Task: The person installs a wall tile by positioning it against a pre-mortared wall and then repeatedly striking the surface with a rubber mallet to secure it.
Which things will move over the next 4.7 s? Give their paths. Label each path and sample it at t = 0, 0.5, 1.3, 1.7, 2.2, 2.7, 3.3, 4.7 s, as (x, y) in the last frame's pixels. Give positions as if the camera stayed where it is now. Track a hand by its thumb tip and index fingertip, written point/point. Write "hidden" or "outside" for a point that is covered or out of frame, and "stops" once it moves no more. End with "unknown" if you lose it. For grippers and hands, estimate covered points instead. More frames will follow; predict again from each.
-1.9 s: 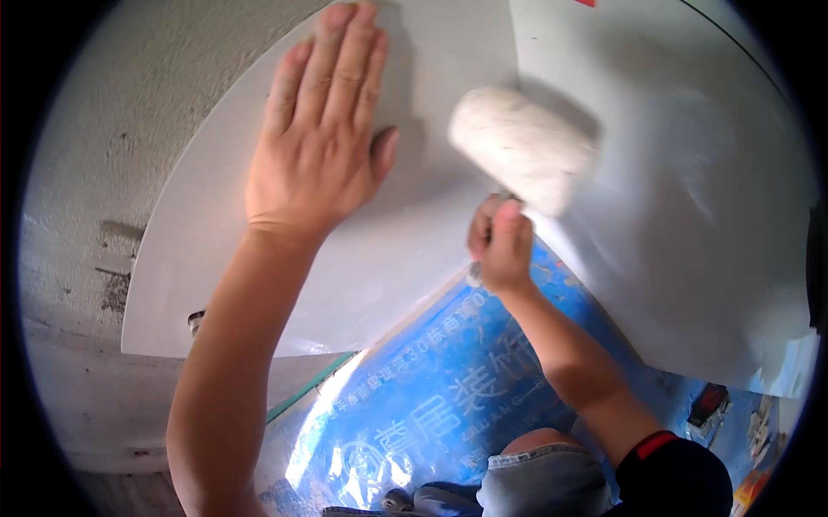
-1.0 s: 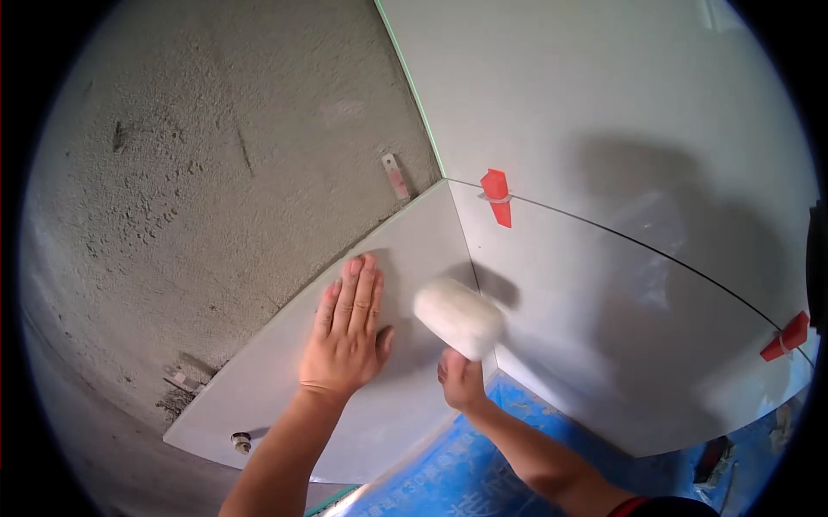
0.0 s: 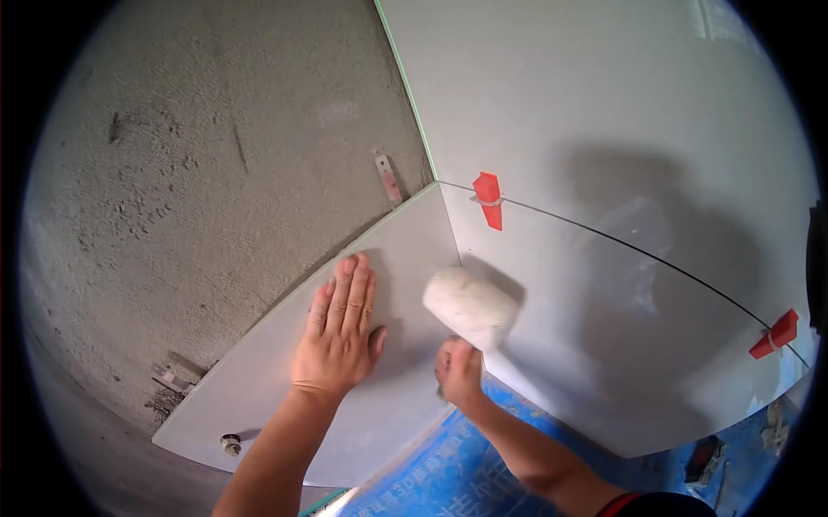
white rubber mallet: (471, 310) (482, 302) (507, 310) (476, 305) (478, 297) (429, 364) (423, 452) (457, 463)
left hand: (381, 328)/(368, 272) (387, 328)/(375, 271) (394, 330)/(378, 268) (392, 330)/(377, 268) (384, 355)/(374, 313) (322, 440)/(324, 455) (320, 431)/(328, 442) (304, 429)/(343, 453)
right hand: (475, 340)/(457, 369) (478, 333)/(460, 360) (482, 331)/(461, 352) (463, 333)/(456, 348) (477, 328)/(480, 356) (447, 377)/(467, 374) (432, 416)/(443, 367) (455, 430)/(447, 402)

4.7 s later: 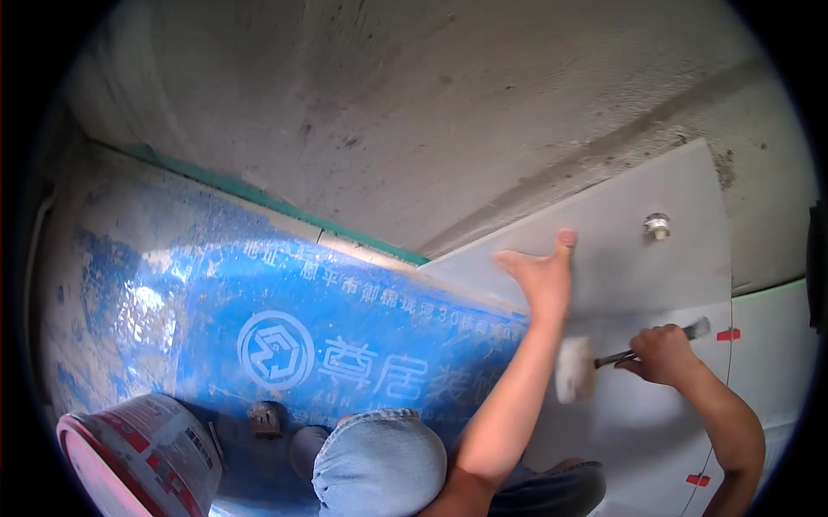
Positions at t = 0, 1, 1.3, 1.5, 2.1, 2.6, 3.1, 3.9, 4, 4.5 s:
white rubber mallet: (577, 370) (585, 337) (586, 360) (608, 346) (666, 330) (674, 309) (637, 308) (615, 320) (602, 350) (572, 353)
left hand: (568, 230)/(500, 254) (579, 236)/(514, 254) (570, 236)/(508, 254) (571, 236)/(506, 244) (553, 230)/(515, 241) (559, 233)/(528, 238) (560, 231)/(506, 247) stops
right hand: (626, 360)/(647, 348) (606, 340)/(628, 329) (636, 338)/(659, 323) (657, 345)/(682, 331) (707, 332)/(733, 314) (716, 321)/(742, 305) (682, 328)/(707, 317) (666, 330)/(693, 316) (664, 336)/(692, 320) (615, 359)/(636, 349)

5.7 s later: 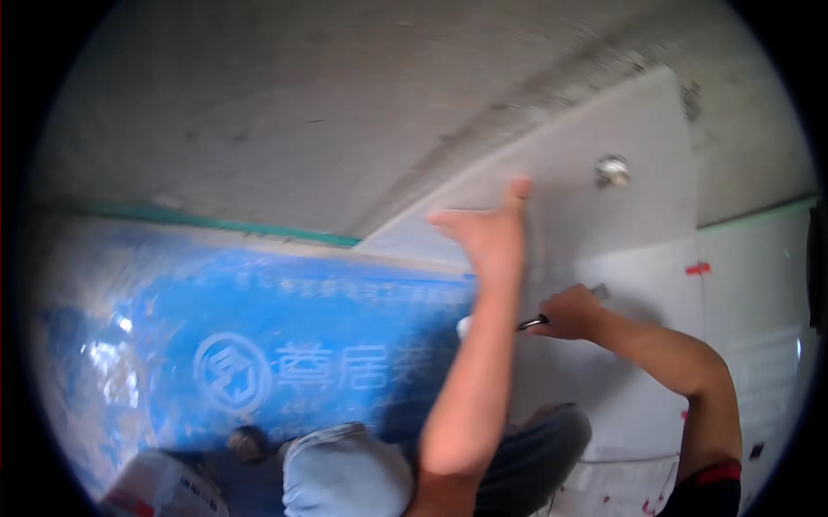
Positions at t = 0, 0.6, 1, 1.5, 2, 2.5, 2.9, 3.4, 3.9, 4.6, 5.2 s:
white rubber mallet: (525, 324) (546, 311) (596, 277) (642, 275) (639, 269) (516, 338) (519, 297) (521, 289) (569, 279) (616, 291) (590, 243)
left hand: (523, 179)/(437, 219) (485, 184)/(461, 191) (477, 184)/(448, 186) (491, 181)/(464, 192) (492, 174)/(450, 190) (597, 266)/(620, 242) (592, 233)/(628, 223) (591, 230)/(627, 221) (625, 237)/(637, 237) stops
right hand: (534, 331)/(559, 321) (580, 307)/(597, 297) (628, 291)/(645, 281) (670, 289)/(689, 281) (669, 280)/(689, 273) (511, 376)/(498, 395) (512, 284)/(512, 291) (494, 298)/(492, 312) (556, 284)/(534, 290) (609, 281)/(582, 274) (580, 257)/(566, 257)

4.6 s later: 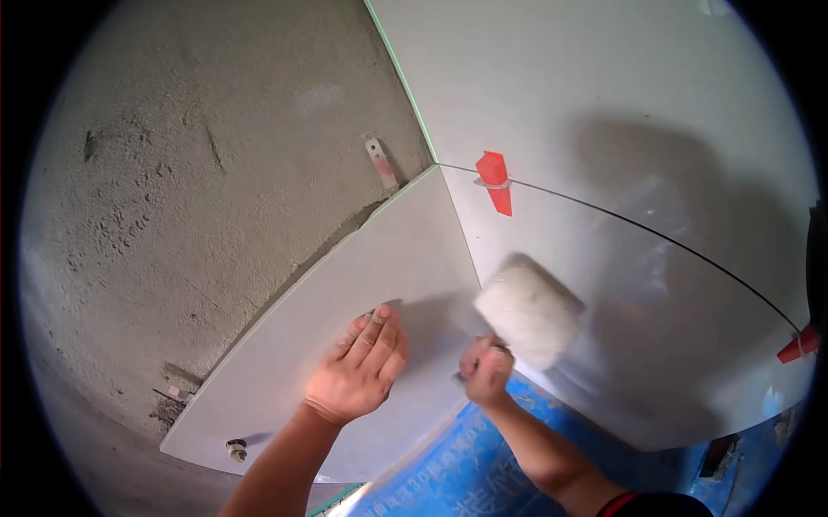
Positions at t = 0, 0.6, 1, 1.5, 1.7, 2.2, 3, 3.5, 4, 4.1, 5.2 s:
white rubber mallet: (528, 314) (455, 318) (469, 334) (463, 378) (406, 413) (360, 401) (419, 432) (403, 410) (446, 469) (448, 486) (457, 443)
left hand: (387, 352)/(394, 334) (390, 348)/(400, 327) (348, 440)/(320, 427) (299, 451)/(257, 477) (302, 451)/(259, 479) (303, 453)/(260, 480) (235, 466)/(218, 478) (237, 461)/(219, 476) (265, 457)/(247, 468) (260, 458)/(242, 470) (259, 462)/(239, 471)
right hand: (484, 346)/(469, 364) (454, 350)/(453, 360) (480, 376)/(487, 392) (454, 413)/(464, 419) (391, 418)/(382, 406) (365, 427)/(348, 412) (410, 438)/(413, 427) (407, 415)/(422, 407) (460, 467)/(473, 437) (435, 472)/(445, 439) (475, 426)/(487, 406)

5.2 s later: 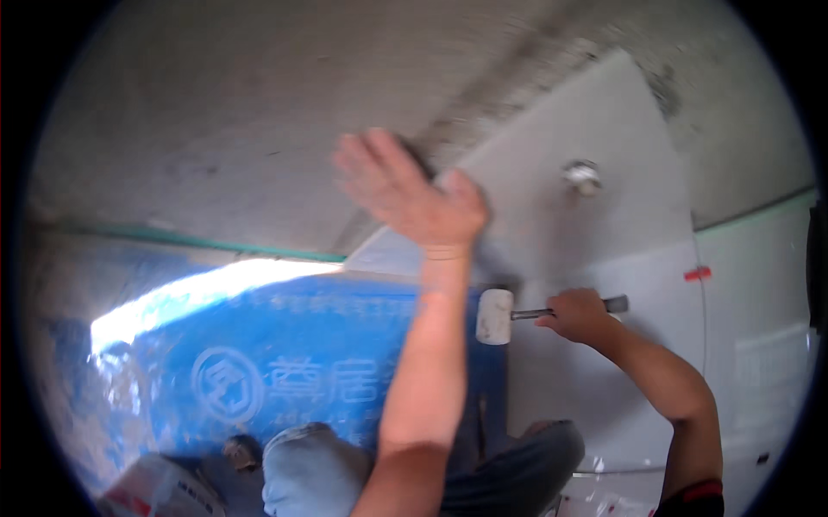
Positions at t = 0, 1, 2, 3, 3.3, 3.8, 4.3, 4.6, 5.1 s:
white rubber mallet: (495, 317) (542, 323) (751, 219) (572, 303) (459, 399) (437, 419) (431, 422) stops
left hand: (459, 167)/(376, 129) (451, 185)/(369, 149) (476, 170)/(394, 132) (450, 161)/(385, 123) (373, 200)/(327, 174) (456, 314)/(449, 292) (315, 286)/(297, 279) (386, 288)/(376, 271) (463, 299)/(464, 278)
right hand: (540, 322)/(558, 319) (588, 350)/(587, 364) (737, 307)/(716, 334) (574, 359)/(567, 377) (471, 435)/(471, 445) (444, 458)/(447, 471) (444, 461)/(446, 471) (444, 459)/(447, 472) (442, 457)/(435, 469)

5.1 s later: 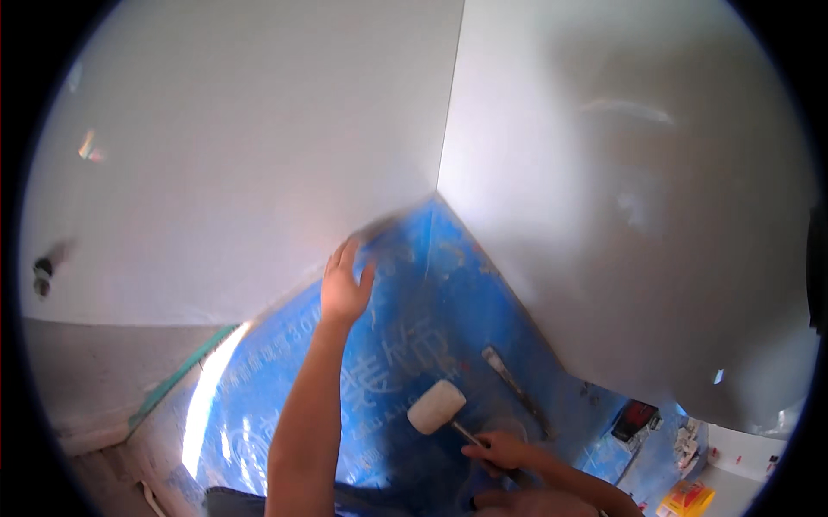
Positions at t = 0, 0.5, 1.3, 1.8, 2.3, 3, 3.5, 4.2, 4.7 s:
white rubber mallet: (437, 407) (423, 353) (440, 105) (438, 67) (383, 200) (427, 225) (424, 104) (507, 111) (397, 159)
left hand: (369, 264)/(354, 241) (213, 152)/(213, 128) (282, 23)/(258, 28) (281, 29)/(256, 34) (283, 41)/(266, 46) (304, 97)/(298, 100) (313, 112)/(299, 114) (320, 117)/(309, 120) (323, 112)/(310, 117)
right hand: (466, 447)/(476, 457) (443, 387)/(434, 405) (382, 136)/(371, 168) (407, 117)/(387, 152) (383, 256)/(374, 295) (413, 234)/(390, 257) (391, 152)/(380, 189) (437, 112)/(421, 133) (387, 213)/(382, 248)

